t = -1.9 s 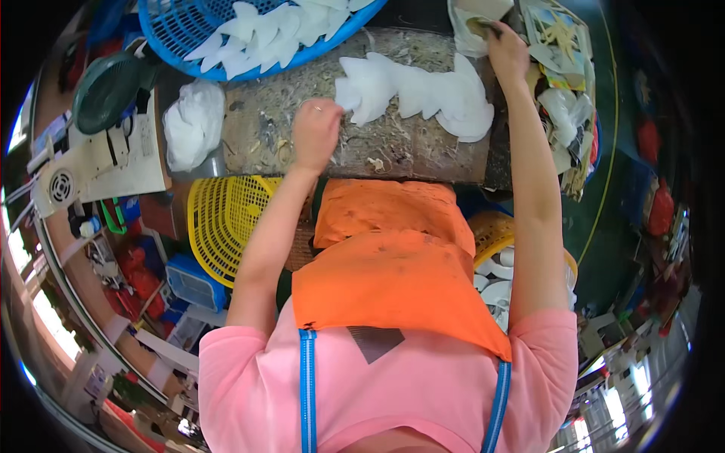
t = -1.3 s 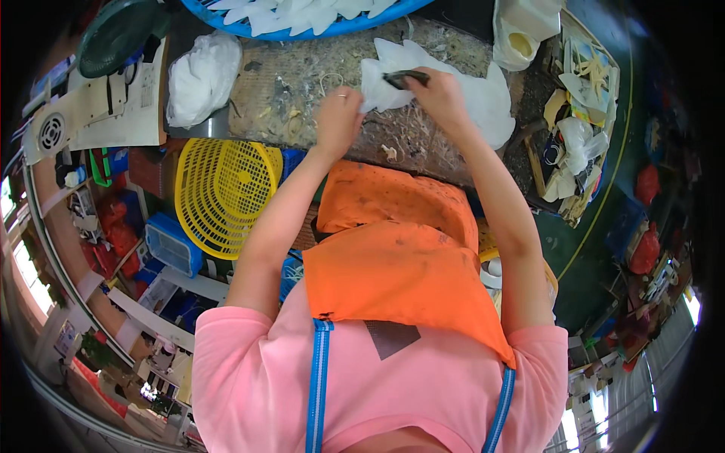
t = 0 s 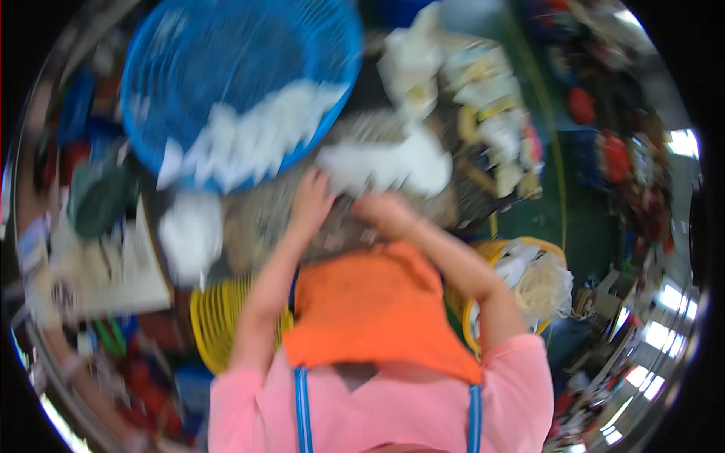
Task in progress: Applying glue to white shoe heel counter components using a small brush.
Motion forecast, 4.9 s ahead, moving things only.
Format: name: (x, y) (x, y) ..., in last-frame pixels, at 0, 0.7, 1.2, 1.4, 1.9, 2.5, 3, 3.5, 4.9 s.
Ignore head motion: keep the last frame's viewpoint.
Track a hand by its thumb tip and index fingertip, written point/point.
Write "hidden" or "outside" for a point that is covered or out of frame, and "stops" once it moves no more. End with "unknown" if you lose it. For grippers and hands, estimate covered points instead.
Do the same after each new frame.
small dark glue brush: (349, 204) (399, 108) (402, 105) (403, 118) (332, 198) (360, 181) (355, 174) (360, 189) (349, 206)
white crescent heel counter: (340, 172) (338, 186) (345, 186) (348, 180) (328, 192) (301, 178) (181, 156) stops
left hand: (332, 194)/(326, 174) (314, 192)/(315, 189) (311, 204)/(316, 195) (338, 219)/(344, 207) (320, 205)/(318, 196) (279, 179)/(278, 172) (165, 151)/(164, 149) (166, 154)/(165, 149) (331, 212)/(332, 205)
right hand: (373, 224)/(355, 213) (396, 110)/(400, 110) (405, 110)/(404, 111) (402, 118)/(405, 127) (351, 207)/(341, 205) (364, 180)/(364, 176) (357, 171)/(363, 169) (376, 211)/(361, 201) (352, 195)/(349, 189)

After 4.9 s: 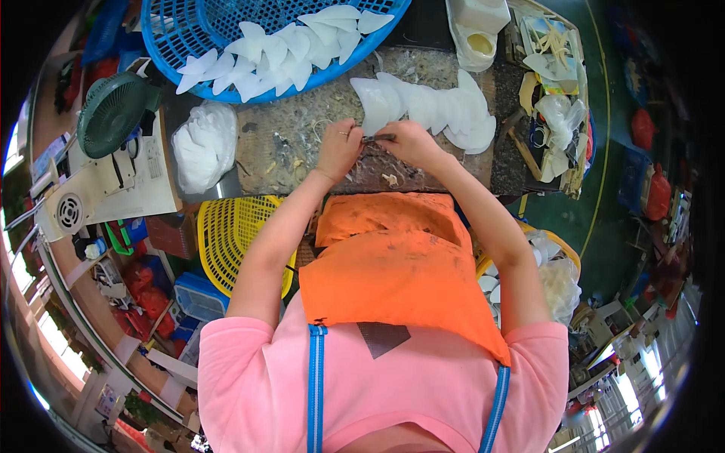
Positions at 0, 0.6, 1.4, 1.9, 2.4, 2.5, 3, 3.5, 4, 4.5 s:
small dark glue brush: (379, 138) (425, 114) (424, 141) (413, 151) (413, 90) (404, 94) (377, 108) (414, 144) (370, 124) (370, 117)
white crescent heel counter: (374, 104) (378, 100) (379, 105) (376, 104) (230, 60) (235, 58) hidden hidden hidden hidden
white crescent heel counter: hidden hidden hidden hidden (379, 103) (379, 103) (370, 95) (372, 83) (356, 112) (356, 111)
left hand: (358, 140)/(361, 132) (372, 135)/(375, 123) (364, 140)/(370, 134) (353, 117)/(358, 112) (233, 52)/(219, 59) (232, 48)/(216, 59) (360, 101)/(359, 87) (358, 113)/(361, 109) (356, 143)/(357, 138) (341, 108)/(349, 97)
right hand: (386, 127)/(384, 120) (428, 115)/(430, 112) (425, 151)/(418, 131) (408, 157)/(402, 143) (420, 95)/(424, 91) (413, 100)/(409, 88) (394, 130)/(381, 122) (416, 148)/(414, 145) (385, 136)/(370, 128) (374, 126)/(371, 124)

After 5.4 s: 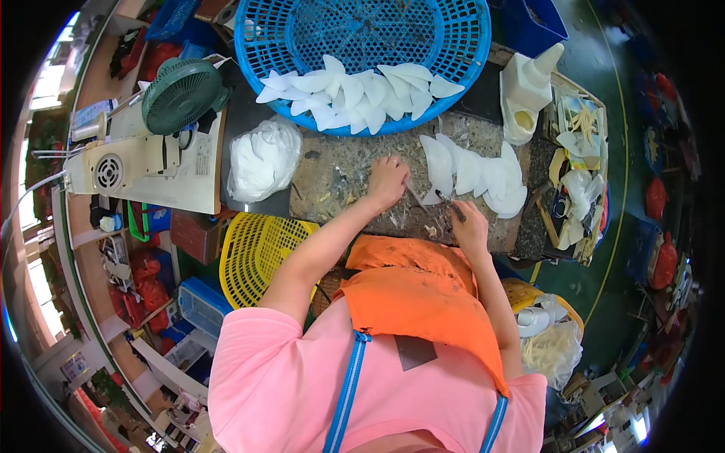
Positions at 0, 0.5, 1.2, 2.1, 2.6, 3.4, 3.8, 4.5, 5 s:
small dark glue brush: (450, 204) (449, 205) (450, 201) (428, 176) (431, 138) (441, 172) (446, 167) (440, 162) (523, 121)
white crescent heel counter: (415, 195) (315, 101) hidden hidden hidden hidden hidden hidden hidden
white crescent heel counter: (436, 168) (436, 168) (444, 190) (433, 157) (331, 97) hidden hidden hidden hidden
white crescent heel counter: hidden hidden hidden hidden (433, 161) (427, 171) (429, 166) (343, 112) hidden
left hand: (403, 183)/(404, 172) (305, 99)/(304, 98) (427, 182)/(439, 173) (406, 184)/(409, 179) (339, 109)/(335, 99) (415, 190)/(417, 188) (412, 187)/(409, 185) (351, 118)/(352, 114) (423, 154)/(423, 139)
right hand: (453, 213)/(454, 202) (453, 212)/(455, 202) (457, 210)/(453, 202) (433, 178)/(433, 174) (442, 145)/(440, 140) (448, 171)/(446, 170) (449, 174)/(448, 171) (453, 184)/(443, 173) (526, 127)/(528, 120)

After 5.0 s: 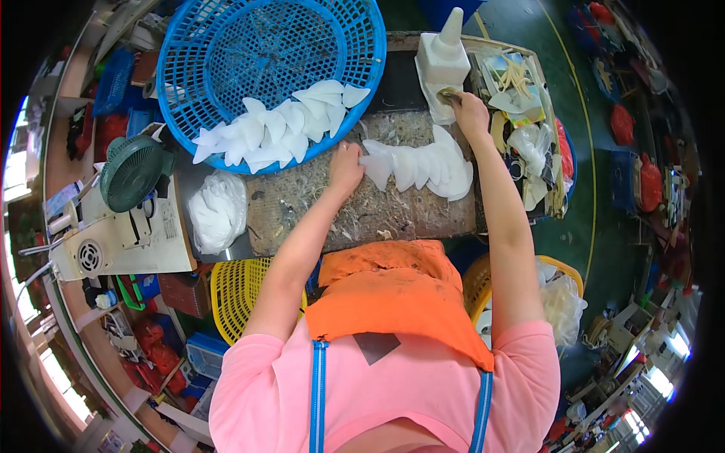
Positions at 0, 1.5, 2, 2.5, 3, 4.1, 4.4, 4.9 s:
small dark glue brush: (450, 96) (385, 151) (451, 94) (439, 139) (399, 169) (424, 161) (446, 101) (442, 101)
white crescent heel counter: (376, 170) (336, 81) (353, 69) stops
white crescent heel counter: hidden (379, 162) (383, 158) (373, 149) (393, 178) (399, 165) stops
left hand: (360, 162)/(355, 148) (342, 61)/(349, 64) (371, 146)/(371, 140) (356, 168)/(365, 161) (386, 185)/(382, 176) (384, 160)/(385, 147) (387, 162)/(383, 149) (390, 163)/(385, 145)
right hand: (454, 102)/(454, 94) (387, 149)/(392, 146) (454, 102)/(452, 97) (438, 141)/(441, 133) (406, 178)/(398, 171) (427, 167)/(422, 160) (449, 103)/(448, 100) (445, 105)/(446, 102)

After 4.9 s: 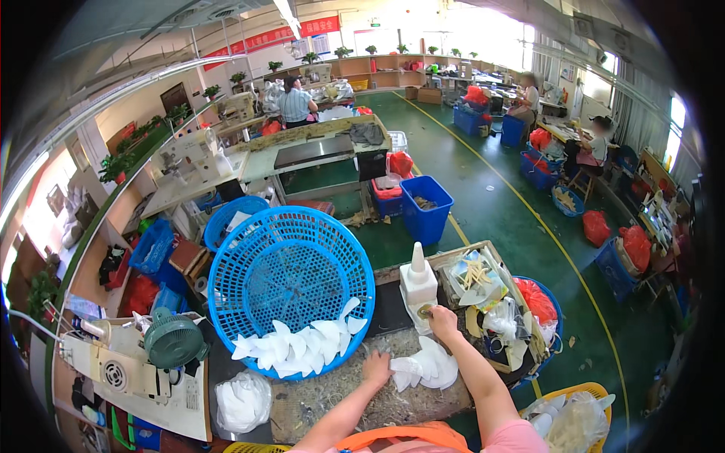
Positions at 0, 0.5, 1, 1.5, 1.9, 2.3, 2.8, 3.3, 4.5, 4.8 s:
small dark glue brush: (426, 313) (423, 307) (425, 310) (426, 312) (433, 332) (398, 375) (405, 389) (393, 376) (391, 412) (413, 394)
white crescent heel counter: (403, 373) (400, 370) (398, 374) (393, 361) (402, 373) (396, 387) (385, 385) (385, 389) (390, 407) (392, 407)
left hand: (392, 371)/(386, 358) (389, 367)/(385, 358) (380, 371)/(378, 366) (381, 374)/(381, 373) (401, 401)/(397, 396) (372, 378)/(371, 370) (372, 382)/(373, 377) (390, 414)/(393, 411) (378, 406)/(374, 405) (379, 400)/(375, 399)
right hand: (429, 315)/(429, 313) (428, 312)/(425, 311) (429, 316)/(428, 314) (433, 318)/(429, 311) (438, 331)/(437, 329) (404, 379)/(397, 373) (420, 395)/(411, 389) (401, 374)/(397, 372) (407, 434)/(395, 421) (416, 397)/(417, 394)

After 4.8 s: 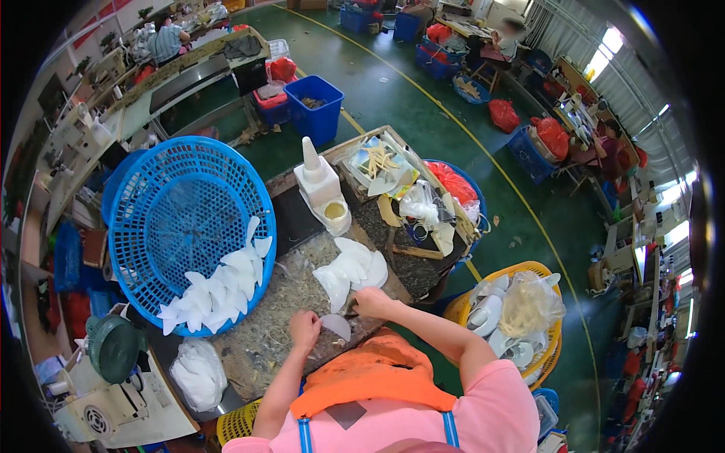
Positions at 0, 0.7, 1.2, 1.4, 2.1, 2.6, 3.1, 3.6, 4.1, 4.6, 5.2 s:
small dark glue brush: (350, 306) (348, 285) (347, 289) (341, 278) (339, 227) (336, 211) (338, 219) (326, 282) (313, 277) (317, 282) (320, 324)
white crescent heel counter: (335, 326) (209, 237) (257, 230) stops
white crescent heel counter: (332, 287) (332, 287) (332, 287) (332, 287) (339, 294) (299, 261) (321, 298) (320, 294) (318, 291) (305, 310) (277, 325)
left hand: (320, 322)/(316, 322) (207, 257)/(199, 252) (265, 238)/(265, 230) (264, 235)/(264, 230) (328, 291)/(327, 279) (307, 282)/(309, 272) (331, 323)/(332, 320) (331, 322)/(314, 309) (328, 318)/(328, 313) (300, 336)/(301, 334) (280, 342)/(277, 340)
right hand: (355, 309)/(355, 304) (351, 286)/(351, 283) (350, 288)/(350, 283) (344, 277)/(345, 273) (342, 230)/(341, 226) (339, 211)/(339, 209) (348, 224)/(343, 220) (329, 283)/(327, 278) (318, 277)/(314, 271) (324, 289)/(316, 283) (332, 330)/(323, 328)

